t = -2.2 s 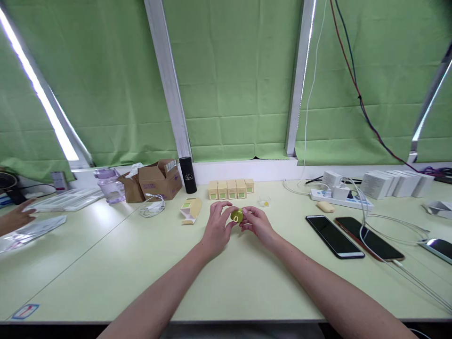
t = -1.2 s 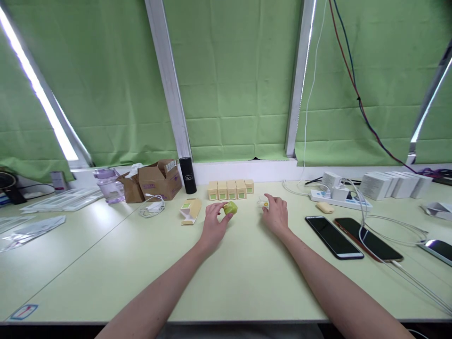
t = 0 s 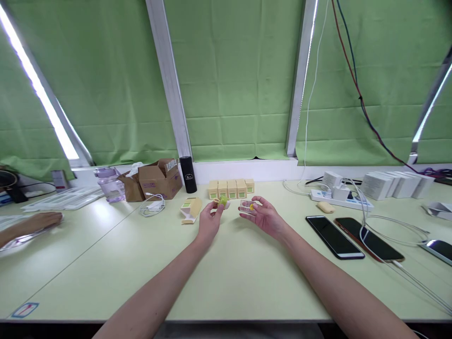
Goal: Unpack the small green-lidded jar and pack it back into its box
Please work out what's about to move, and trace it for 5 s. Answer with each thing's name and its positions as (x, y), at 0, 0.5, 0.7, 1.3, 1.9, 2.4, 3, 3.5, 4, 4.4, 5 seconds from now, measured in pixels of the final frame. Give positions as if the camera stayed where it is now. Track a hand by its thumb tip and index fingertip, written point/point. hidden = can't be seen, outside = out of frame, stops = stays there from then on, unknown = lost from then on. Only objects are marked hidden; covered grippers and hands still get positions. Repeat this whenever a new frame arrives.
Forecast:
green jar lid: (223, 201) (224, 202) (227, 204) (231, 207) (233, 209) (233, 209) (234, 211) (235, 213) (236, 214) stops
small clear jar body: (248, 207) (240, 212) (239, 214) (237, 216) (237, 217) (238, 217) (238, 219) (238, 220) (237, 220) (238, 216) (238, 215)
left hand: (224, 203)/(223, 203) (224, 204)/(225, 203) (227, 206)/(229, 206) (231, 210)/(232, 208) (234, 212)/(234, 211) (234, 212)/(234, 211) (235, 212)/(235, 215) (235, 213)/(236, 215) (235, 212)/(234, 208) (239, 219)/(233, 206) (238, 218)/(234, 207)
right hand: (253, 205)/(254, 201) (238, 217)/(245, 201) (236, 221)/(243, 204) (237, 217)/(245, 210) (238, 216)/(244, 212) (238, 222)/(244, 212) (238, 222)/(243, 209) (237, 225)/(240, 208) (236, 224)/(239, 209) (239, 218)/(242, 207) (239, 216)/(241, 206)

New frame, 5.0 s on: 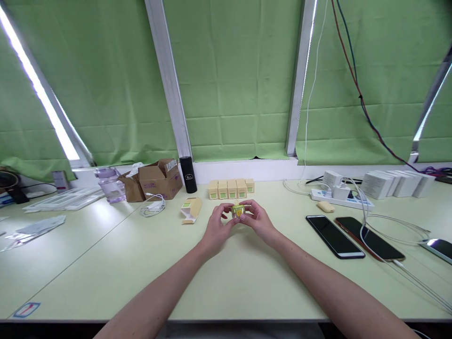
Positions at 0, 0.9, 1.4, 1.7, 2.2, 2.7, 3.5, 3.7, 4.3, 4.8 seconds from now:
green jar lid: (238, 211) (239, 208) (236, 213) (236, 214) (235, 219) (236, 220) stops
small clear jar body: (238, 215) (243, 210) (240, 214) (239, 218) (235, 225) (236, 228) stops
small tan carton with green label: (191, 210) (191, 210) (191, 210) (191, 210) (191, 210) (191, 210) (193, 204) (193, 204) (229, 192) (242, 200)
left hand: (238, 217)/(234, 207) (237, 215)/(233, 203) (241, 218)/(235, 205) (239, 222)/(237, 209) (236, 229)/(237, 214) (237, 230)/(237, 212) (197, 205)/(185, 196) (196, 209)/(188, 202) (229, 206)/(226, 188) (237, 216)/(235, 196)
right hand: (239, 215)/(241, 206) (246, 210)/(247, 201) (240, 221)/(244, 201) (241, 223)/(243, 201) (250, 215)/(250, 202) (249, 214)/(250, 202) (250, 207)/(252, 200) (249, 207)/(251, 200) (238, 210)/(240, 201) (243, 206)/(245, 197)

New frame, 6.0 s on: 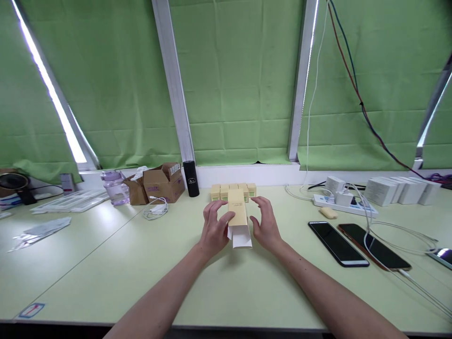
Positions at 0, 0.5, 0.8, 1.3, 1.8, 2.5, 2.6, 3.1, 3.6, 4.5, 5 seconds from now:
small tan carton with green label: (238, 216) (228, 213) (229, 205) (228, 203) (233, 207) (239, 207) (239, 207) (238, 208) (237, 209) (238, 209) (242, 208)
left hand: (233, 221)/(234, 215) (232, 219)/(226, 205) (230, 214)/(226, 205) (224, 207)/(215, 196) (227, 207)/(220, 201) (230, 214)/(225, 201) (234, 219)/(229, 202) (235, 220)/(233, 207) (234, 219)/(233, 209) (237, 220)/(234, 208) (246, 236)/(238, 203)
right hand: (255, 217)/(251, 199) (253, 218)/(251, 202) (252, 219)/(249, 203) (249, 220)/(247, 204) (247, 223)/(240, 208) (248, 217)/(243, 206) (248, 217)/(243, 206) (246, 220)/(242, 208) (245, 222)/(241, 210) (243, 220)/(242, 209) (246, 214)/(246, 205)

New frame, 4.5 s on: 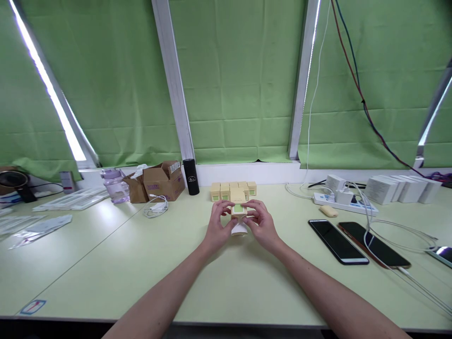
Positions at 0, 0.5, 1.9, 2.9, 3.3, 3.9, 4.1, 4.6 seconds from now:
left hand: (237, 218)/(234, 206) (246, 233)/(238, 201) (236, 217)/(232, 205) stops

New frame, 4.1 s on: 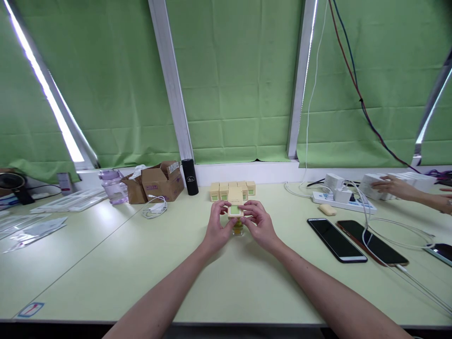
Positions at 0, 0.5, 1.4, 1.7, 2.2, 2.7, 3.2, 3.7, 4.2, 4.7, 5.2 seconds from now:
green jar lid: (238, 226) (238, 226) (238, 226) (238, 226) (238, 223) (247, 218) (247, 218) (247, 218) (253, 202) (243, 206) (244, 207)
small clear jar body: (239, 233) (239, 233) (239, 233) (239, 233) (237, 231) (246, 225) (246, 225) (246, 225) (248, 204) (238, 209) (241, 210)
small tan carton with green label: (235, 206) (235, 206) (227, 201) (223, 201) (222, 210) (231, 220) (231, 220) (231, 223) (232, 224) (237, 229) (238, 229)
left hand: (236, 217)/(231, 207) (236, 216)/(231, 206) (228, 210)/(223, 199) (228, 208)/(220, 202) (221, 213)/(215, 202) (229, 220)/(223, 207) (227, 211)/(227, 207) (224, 211)/(226, 204) (222, 216)/(227, 204) (227, 218)/(232, 206) (224, 221)/(231, 207)
right hand: (240, 216)/(239, 209) (241, 216)/(238, 208) (239, 228)/(229, 209) (238, 231)/(223, 223) (241, 231)/(237, 216) (251, 225)/(248, 216) (251, 225)/(248, 217) (251, 225)/(248, 217) (252, 208)/(254, 198) (244, 214)/(245, 200) (246, 214)/(246, 203)

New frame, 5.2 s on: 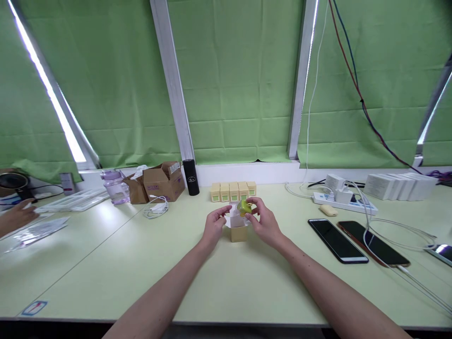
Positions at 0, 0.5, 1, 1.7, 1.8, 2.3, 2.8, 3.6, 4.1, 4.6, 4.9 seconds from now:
green jar lid: (245, 207) (241, 216) (238, 222) stops
small clear jar body: (242, 210) (238, 220) hidden hidden hidden hidden hidden hidden hidden hidden hidden
left hand: (225, 221)/(232, 207) (224, 222)/(232, 208) (224, 223)/(232, 208) (225, 222)/(232, 208) (225, 222)/(232, 208) (225, 222)/(232, 208) (225, 221)/(232, 208) (226, 220)/(232, 208) (234, 218)/(232, 208) stops
right hand: (247, 214)/(246, 203) (245, 223)/(241, 214) (242, 221)/(239, 221) (242, 220)/(239, 223) (242, 220)/(238, 224) (249, 215)/(243, 216) (252, 216)/(247, 210) (252, 218)/(249, 209) (253, 218)/(248, 210) (253, 219)/(247, 215) (250, 216)/(247, 217)

